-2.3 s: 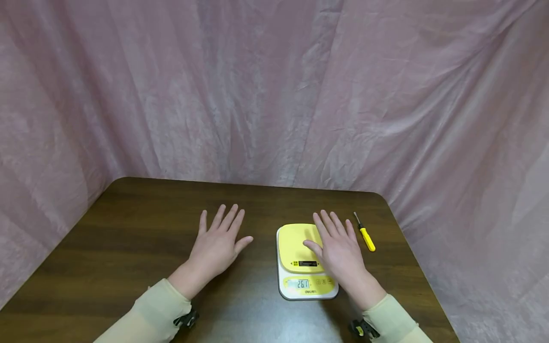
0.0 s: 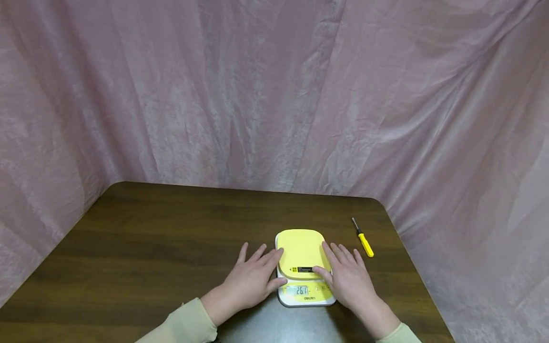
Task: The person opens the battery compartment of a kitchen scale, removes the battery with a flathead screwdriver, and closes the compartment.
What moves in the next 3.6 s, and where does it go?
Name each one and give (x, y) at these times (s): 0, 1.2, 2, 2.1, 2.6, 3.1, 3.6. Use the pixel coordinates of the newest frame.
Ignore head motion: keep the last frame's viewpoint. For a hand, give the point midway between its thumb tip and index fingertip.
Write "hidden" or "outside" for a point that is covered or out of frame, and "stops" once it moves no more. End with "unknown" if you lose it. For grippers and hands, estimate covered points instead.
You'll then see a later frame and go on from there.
yellow and white kitchen scale: (305, 267) (304, 267) (302, 266) (302, 265) (299, 252) (293, 233) (290, 218)
left hand: (282, 264) (286, 266) (285, 263) (284, 262) (278, 246) (271, 230) (265, 219)
right hand: (316, 255) (313, 256) (315, 248) (316, 247) (316, 238) (314, 223) (310, 216)

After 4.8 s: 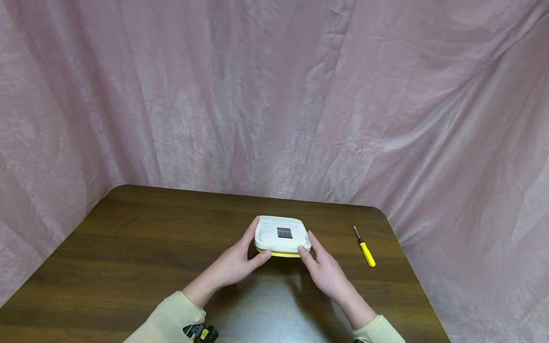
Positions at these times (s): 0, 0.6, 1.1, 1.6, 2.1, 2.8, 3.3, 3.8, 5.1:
white battery cover: (269, 232) (269, 237) (269, 242) (268, 245) (269, 246) (269, 246) (269, 246) hidden (273, 245)
left hand: (262, 232) (262, 238) (261, 241) (261, 245) (259, 241) (264, 222) (264, 223) unknown
right hand: (301, 238) (297, 243) (295, 248) (295, 251) (295, 257) (293, 275) (291, 279) unknown

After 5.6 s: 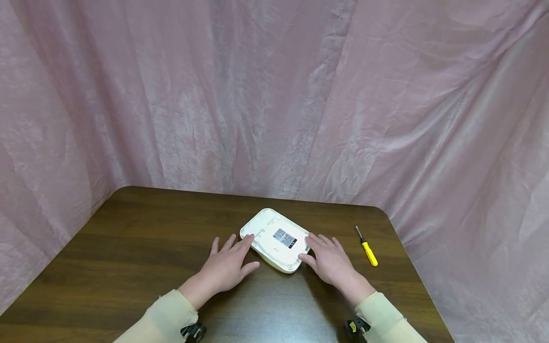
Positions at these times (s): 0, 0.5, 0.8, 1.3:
left hand: (254, 249) (255, 257) (256, 260) (258, 267)

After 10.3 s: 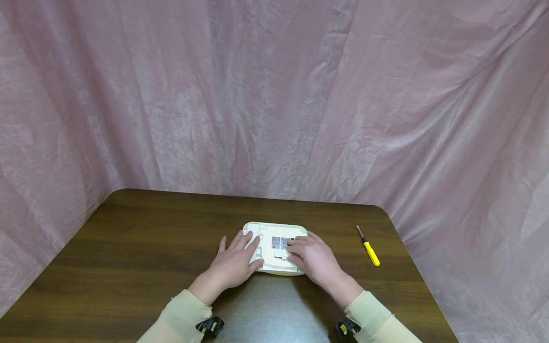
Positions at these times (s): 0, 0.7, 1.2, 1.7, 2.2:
white battery cover: (283, 252) (287, 251) (297, 247) (312, 239) (325, 237)
right hand: (285, 254) (286, 252) (296, 248) (317, 242) (329, 239)

